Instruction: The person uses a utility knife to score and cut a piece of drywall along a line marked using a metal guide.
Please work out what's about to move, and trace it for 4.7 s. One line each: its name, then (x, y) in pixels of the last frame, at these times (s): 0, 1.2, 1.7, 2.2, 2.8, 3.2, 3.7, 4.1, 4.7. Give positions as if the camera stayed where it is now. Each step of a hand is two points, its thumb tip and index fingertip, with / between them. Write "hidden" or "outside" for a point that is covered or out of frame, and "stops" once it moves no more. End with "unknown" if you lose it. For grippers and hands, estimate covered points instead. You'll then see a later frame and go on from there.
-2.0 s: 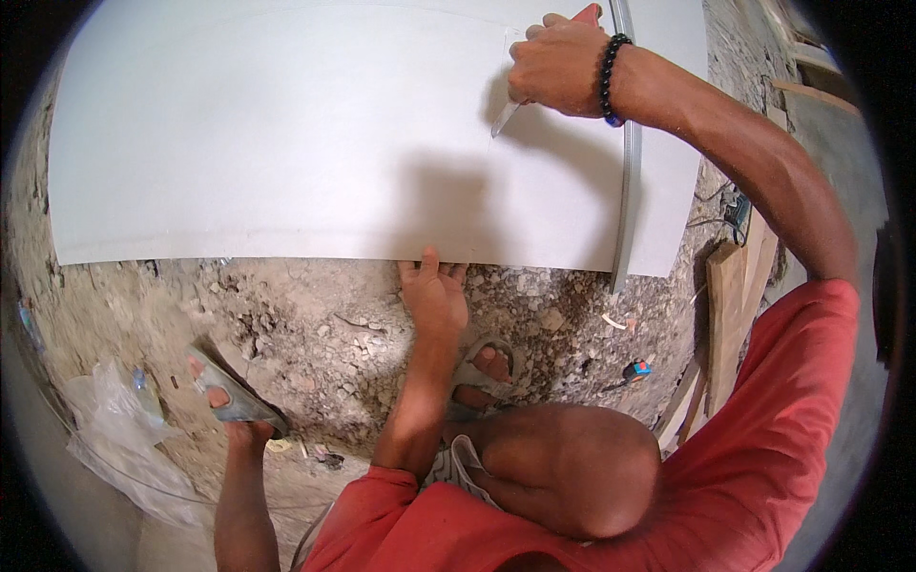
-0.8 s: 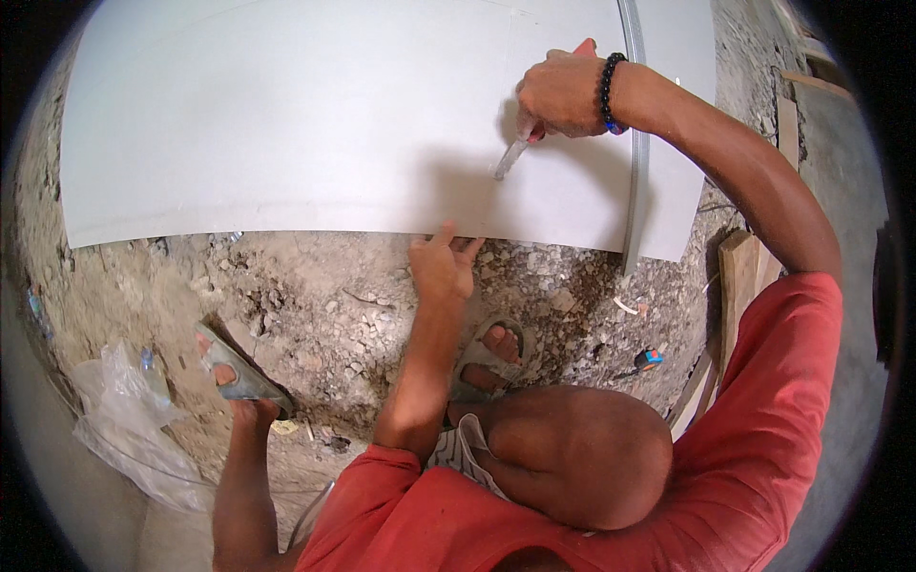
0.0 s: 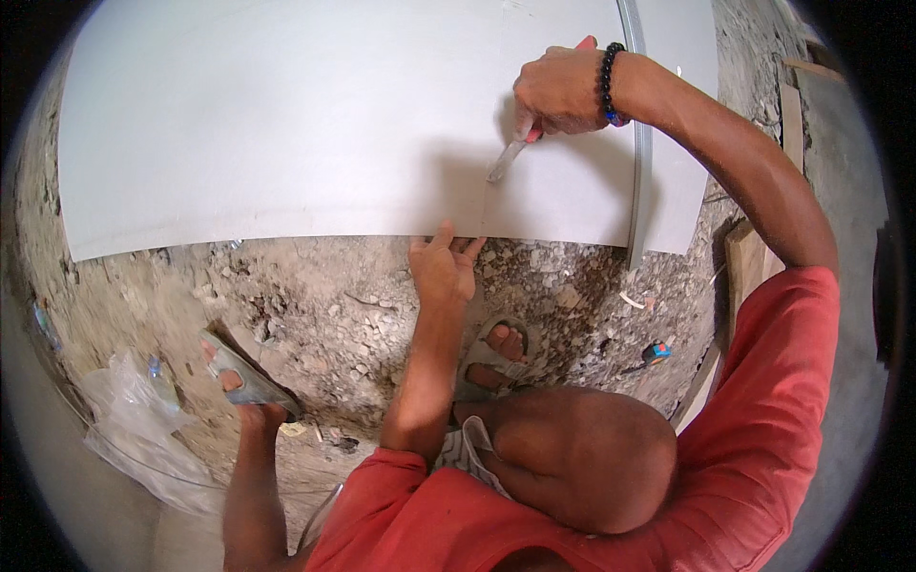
red utility knife: (530, 133) (501, 150) (512, 142) (507, 122) (509, 61) (514, 28) outside outside outside
large white drywall sheet: (372, 93) (388, 54) (362, 70) (364, 76) (412, 44) (419, 24) (435, 15) (430, 15) outside
left hand: (447, 221)/(435, 204) (444, 228)/(413, 212) (481, 223)/(446, 213) (484, 217)/(456, 212) (471, 218)/(455, 219) (469, 221)/(459, 226) (468, 220)/(458, 228) (466, 224)/(453, 224) (341, 227)/(309, 238)
right hand: (546, 124)/(553, 127) (524, 129)/(526, 129) (530, 136)/(530, 131) (519, 121)/(533, 122) (528, 52)/(513, 67) (536, 13)/(516, 29) outside outside outside

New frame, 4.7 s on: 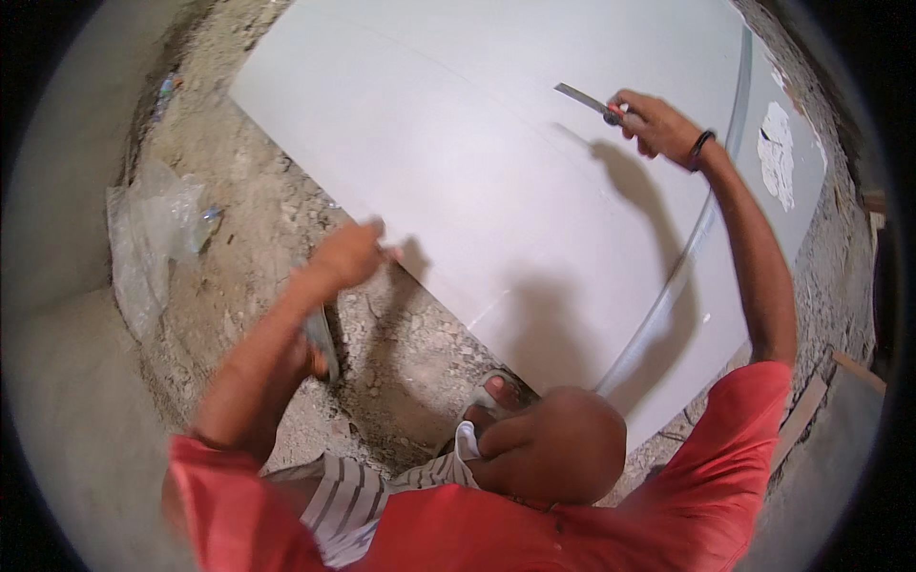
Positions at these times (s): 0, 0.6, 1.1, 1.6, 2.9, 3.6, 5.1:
red utility knife: (611, 112) (440, 51) outside (309, 3) (303, 3) (308, 4) (319, 3)
large white drywall sheet: (558, 129) (558, 129) (437, 13) (444, 11) (437, 9) (437, 2) (459, 23)
left hand: (396, 255)/(374, 245) (260, 131)/(254, 128) (247, 113)/(247, 117) (251, 110)/(253, 111) (249, 109)/(252, 112) (249, 108)/(251, 111) (290, 21)/(284, 23)
right hand: (620, 113)/(615, 114) (436, 56)/(436, 40) (310, 0)/outside (310, 4)/outside (304, 4)/(309, 3) (313, 2)/(312, 1) (320, 5)/outside

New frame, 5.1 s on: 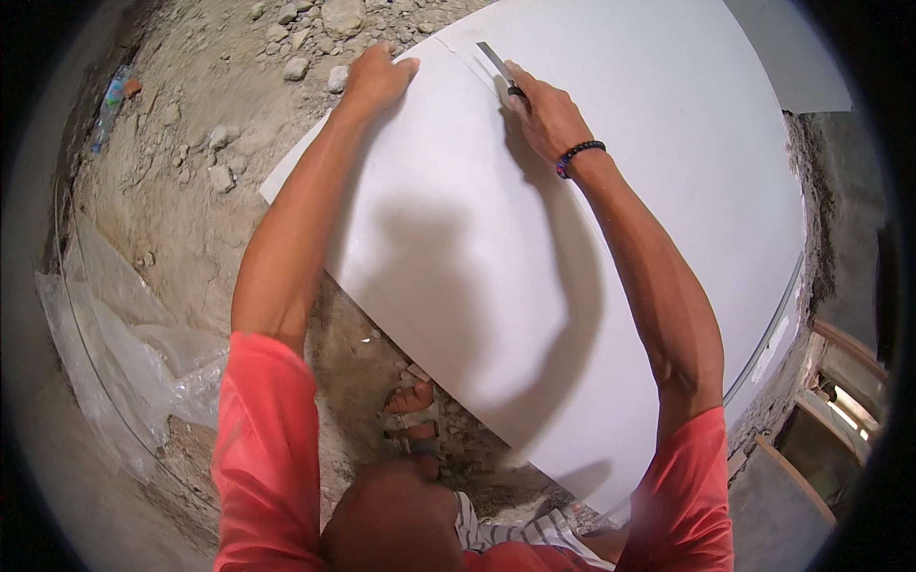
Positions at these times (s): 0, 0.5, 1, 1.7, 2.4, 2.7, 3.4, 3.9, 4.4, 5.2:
red utility knife: (512, 86) (474, 58) (466, 59) (471, 62) (481, 68) (491, 77) (694, 417) (524, 497) (522, 474) (515, 477)
large white drywall sheet: (630, 193) (631, 189) (625, 187) (631, 190) (633, 193) (635, 194) (602, 224) (593, 257) (586, 246) (596, 253)
left hand: (415, 62)/(391, 52) (430, 42)/(411, 56) (441, 39)/(408, 57) (440, 40)/(413, 59) (439, 40)/(413, 58) (439, 41)/(412, 59) (425, 32)/(393, 41) (405, 18)/(389, 33) (405, 15)/(392, 26) (407, 16)/(389, 34)
right hand: (519, 98)/(514, 68) (484, 74)/(477, 49) (480, 70)/(473, 49) (497, 84)/(489, 65) (507, 91)/(500, 71) (515, 101)/(506, 78) (682, 418)/(682, 418) (566, 486)/(560, 484) (556, 477)/(551, 479) (559, 477)/(546, 477)

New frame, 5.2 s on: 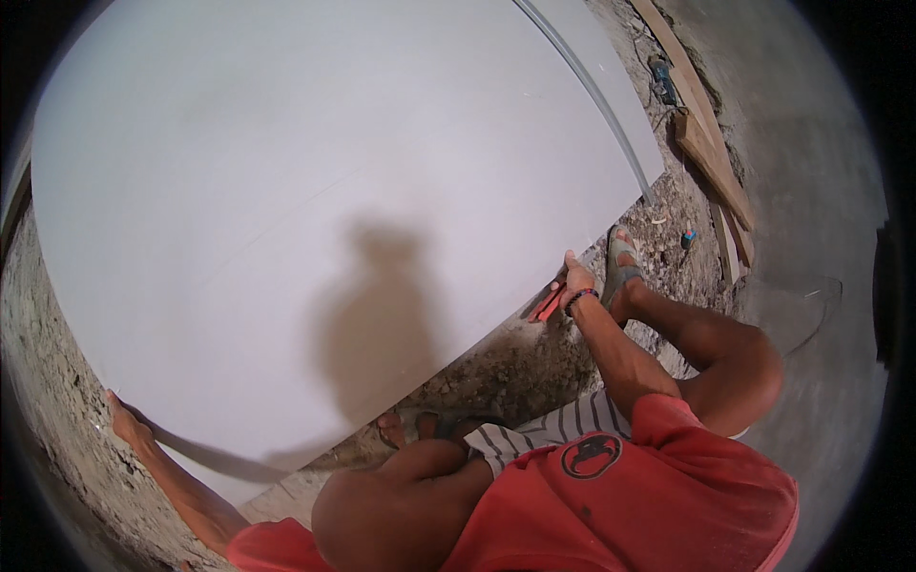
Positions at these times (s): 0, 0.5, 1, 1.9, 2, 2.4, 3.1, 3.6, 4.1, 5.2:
red utility knife: (548, 302) (555, 311) hidden hidden hidden hidden hidden (619, 228) (687, 216) hidden
large white drywall sheet: (308, 172) (321, 152) (314, 135) (665, 59) (665, 59) (665, 59) (469, 67) (461, 55) outside hidden
long metal guide rail: (584, 79) (584, 79) outside (698, 101) (701, 114) (658, 18) stops
left hand: (108, 390)/(123, 398) (109, 390)/(127, 404) (108, 400)/(104, 410) (854, 163)/(837, 130) (843, 156)/(828, 129) (788, 126)/(768, 104) (362, 409)/(370, 402) (360, 403)/(359, 390) (381, 452)/(376, 432) unknown
right hand: (567, 249)/(562, 265) (571, 255)/(563, 266) (623, 157)/(635, 144) (683, 192)/(687, 190) (682, 204)/(687, 203) (641, 188)/(636, 192) (644, 223)/(638, 230) (634, 194)/(628, 201) (697, 179)/(690, 182) unknown

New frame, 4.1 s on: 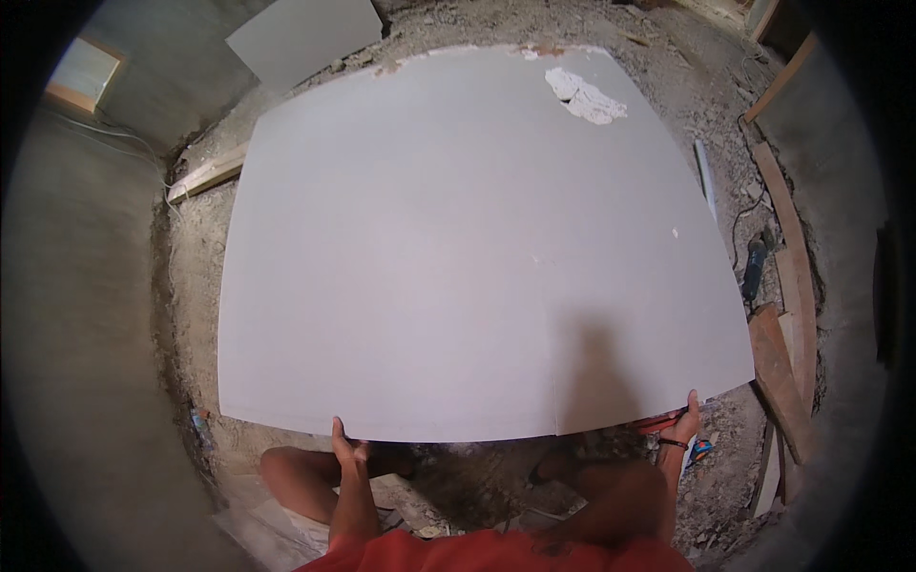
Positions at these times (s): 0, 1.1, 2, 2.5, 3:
large white drywall sheet: (465, 229) hidden outside outside outside

